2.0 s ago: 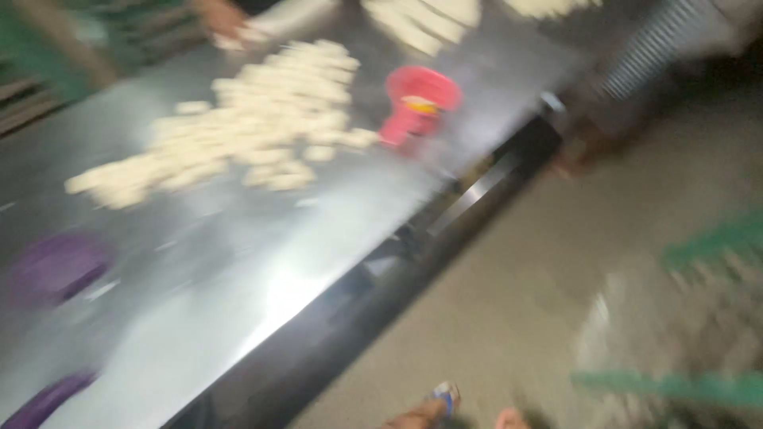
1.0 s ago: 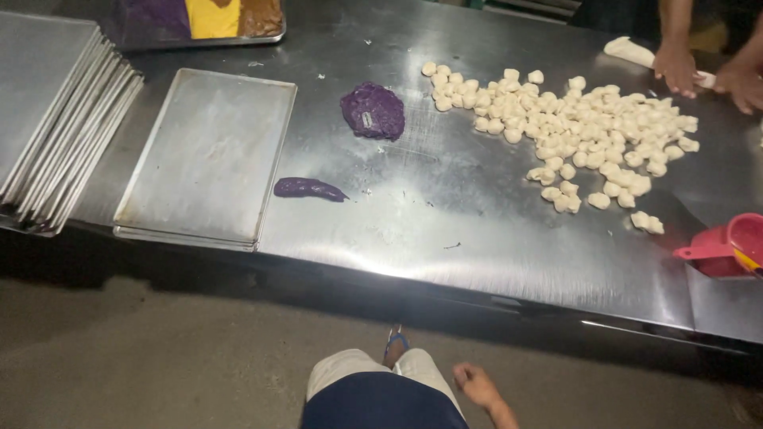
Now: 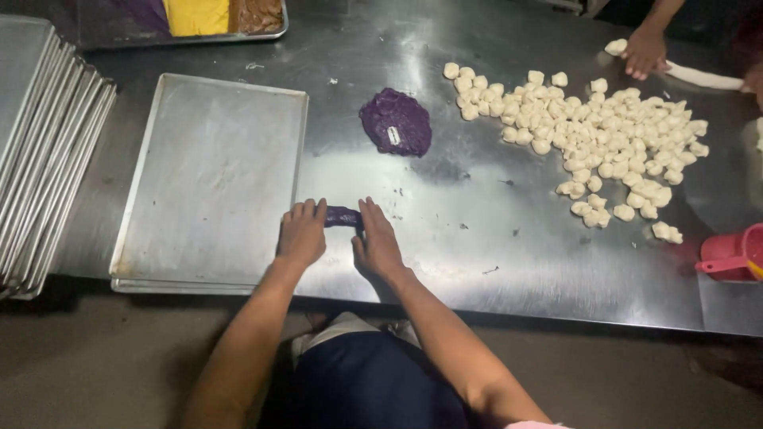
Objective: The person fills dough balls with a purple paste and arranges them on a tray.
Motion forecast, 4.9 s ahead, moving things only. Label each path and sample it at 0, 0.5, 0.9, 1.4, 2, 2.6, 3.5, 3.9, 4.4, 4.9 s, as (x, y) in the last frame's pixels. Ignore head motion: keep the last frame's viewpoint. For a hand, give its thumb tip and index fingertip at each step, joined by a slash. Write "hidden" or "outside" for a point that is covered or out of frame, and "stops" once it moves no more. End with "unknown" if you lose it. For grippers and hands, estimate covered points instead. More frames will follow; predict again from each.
purple paste log: (341, 217) (327, 235) (394, 223) (405, 231) (402, 249) (415, 242) stops
white dough ball: hidden hidden hidden hidden hidden hidden hidden hidden (505, 238) (463, 261)
left hand: (313, 227)/(320, 194) (330, 253)/(334, 236) (382, 224)/(388, 209) (406, 264)/(387, 234) (397, 283)/(389, 252) (358, 257)/(355, 232) (340, 349)/(338, 324) (353, 330)/(359, 308) (304, 342)/(308, 329) (454, 271)/(451, 252)
right hand: (358, 240)/(364, 201) (361, 249)/(362, 234) (423, 233)/(418, 216) (401, 257)/(402, 232) (407, 278)/(406, 251) (531, 233)/(529, 233) (540, 161)/(557, 156) (497, 205)/(506, 192) (504, 239)/(515, 231) (465, 261)/(467, 251)

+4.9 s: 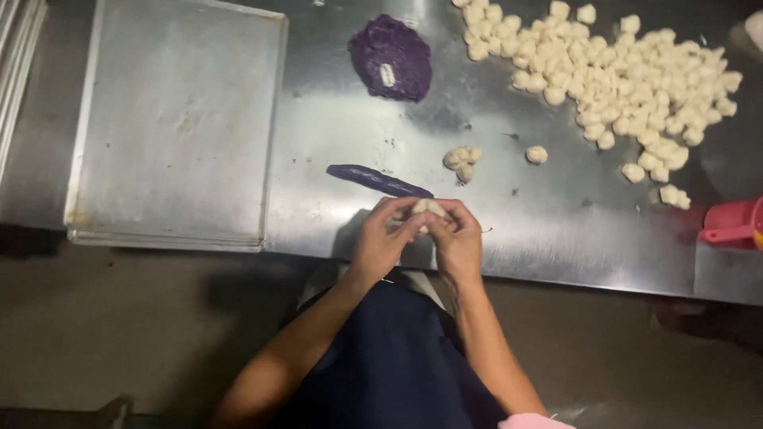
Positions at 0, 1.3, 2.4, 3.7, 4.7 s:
purple paste log: (379, 181) (382, 172) (353, 158) stops
white dough ball: (428, 213) (297, 239) (347, 203) (381, 232) (375, 219)
left hand: (416, 224)/(415, 203) (296, 238)/(301, 227) (348, 212)/(355, 192) (365, 237)/(371, 217) (379, 222)/(380, 210)
right hand: (431, 214)/(434, 204) (418, 191)/(429, 175) (356, 225)/(357, 196) (395, 236)/(397, 224) (387, 221)/(393, 209)

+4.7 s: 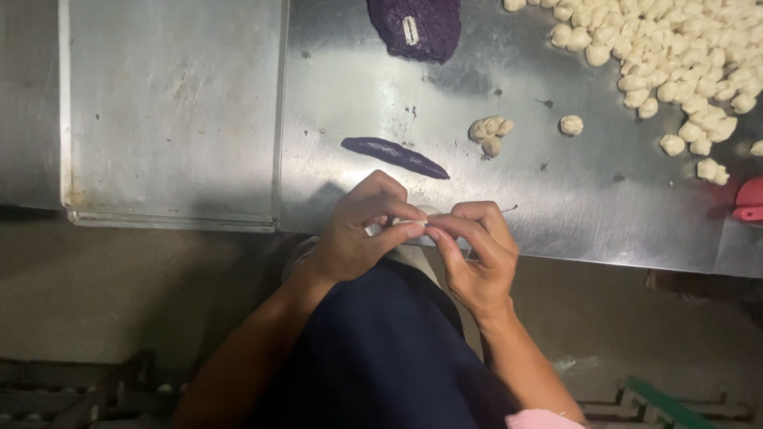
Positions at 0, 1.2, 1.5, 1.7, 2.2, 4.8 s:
white dough ball: (412, 224) (389, 186) (385, 189) (389, 193) (398, 202) outside
left hand: (416, 228)/(419, 215) (384, 193)/(388, 185) (382, 197)/(389, 191) (363, 201)/(370, 190) (388, 199)/(382, 183) (273, 380)/(276, 385)
right hand: (425, 227)/(434, 216) (399, 197)/(401, 184) (403, 192)/(400, 183) (406, 144)/(411, 113) (442, 155)/(445, 132) (429, 180)/(438, 161)

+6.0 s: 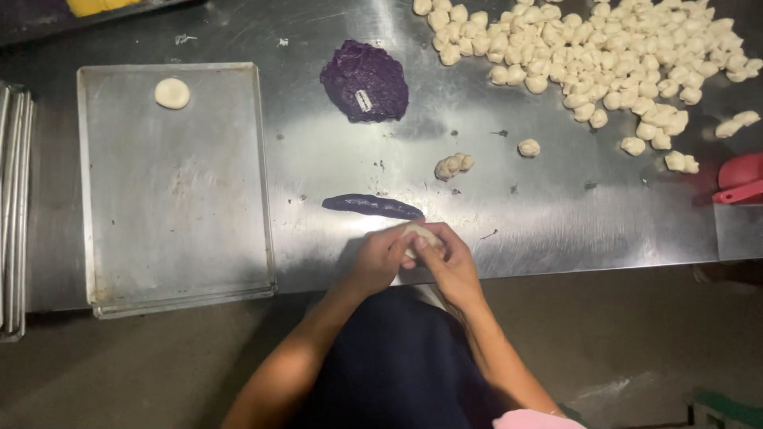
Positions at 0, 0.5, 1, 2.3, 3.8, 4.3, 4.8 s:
purple paste log: (373, 206) (373, 206) (358, 189) (343, 191) stops
white dough ball: (420, 238) (396, 261) (314, 266) (375, 211) (388, 250) (369, 240) (368, 240)
left hand: (408, 231)/(421, 217) (398, 258)/(408, 254) (305, 263)/(320, 253) (366, 225)/(375, 203) (381, 258)/(377, 242) (372, 234)/(372, 233) (368, 237)/(365, 236)
right hand: (418, 242)/(414, 230) (414, 243)/(409, 242) (393, 202)/(403, 191) (374, 241)/(372, 222) (394, 255)/(394, 243) (378, 235)/(374, 228) (371, 245)/(376, 237)

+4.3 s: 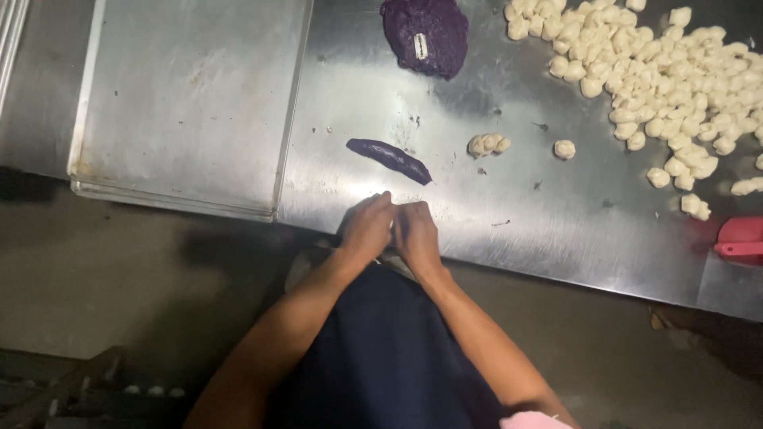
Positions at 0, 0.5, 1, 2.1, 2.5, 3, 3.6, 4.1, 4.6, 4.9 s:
white dough ball: (392, 224) (391, 224) (387, 221) (409, 207) (292, 56) (229, 3) outside stops
white dough ball: (501, 144) (501, 144) (501, 144) (501, 144) (501, 144) (501, 144) (501, 144) (501, 144) (459, 176) (435, 192)
left hand: (397, 219)/(398, 218) (392, 222)/(389, 219) (358, 230)/(362, 218) (382, 209)/(384, 204) (258, 184)/(262, 177) (198, 173)/(208, 165) (235, 186)/(244, 184) (298, 238)/(305, 231) (360, 254)/(364, 246) (414, 209)/(410, 193)
right hand: (403, 221)/(402, 213) (393, 230)/(400, 223) (407, 180)/(416, 156) (421, 196)/(415, 192) (320, 64)/(329, 63) (290, 30)/(305, 32) (301, 96)/(306, 72) (473, 171)/(485, 146) (435, 184)/(451, 174) (414, 212)/(423, 178)

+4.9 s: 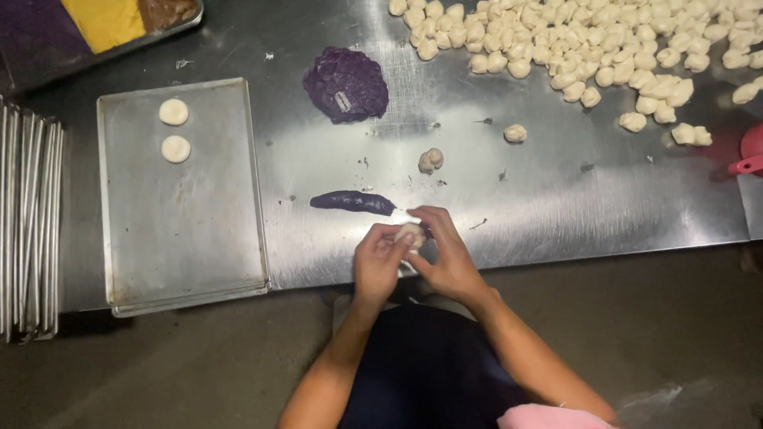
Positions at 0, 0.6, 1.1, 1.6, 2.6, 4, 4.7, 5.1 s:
white dough ball: (410, 236) (407, 251) (341, 258) (325, 286) (378, 238) (407, 249) (429, 247) (414, 247)
left hand: (413, 243)/(408, 228) (410, 237)/(412, 235) (335, 253)/(342, 247) (320, 280)/(331, 270) (385, 236)/(396, 219) (404, 244)/(395, 206) (429, 256)/(427, 225) (417, 235)/(420, 231)
right hand: (406, 250)/(407, 218) (416, 248)/(412, 247) (392, 228)/(392, 217) (385, 201)/(395, 186) (397, 248)/(390, 228) (420, 252)/(422, 229) (435, 246)/(442, 232) (422, 236)/(421, 228)

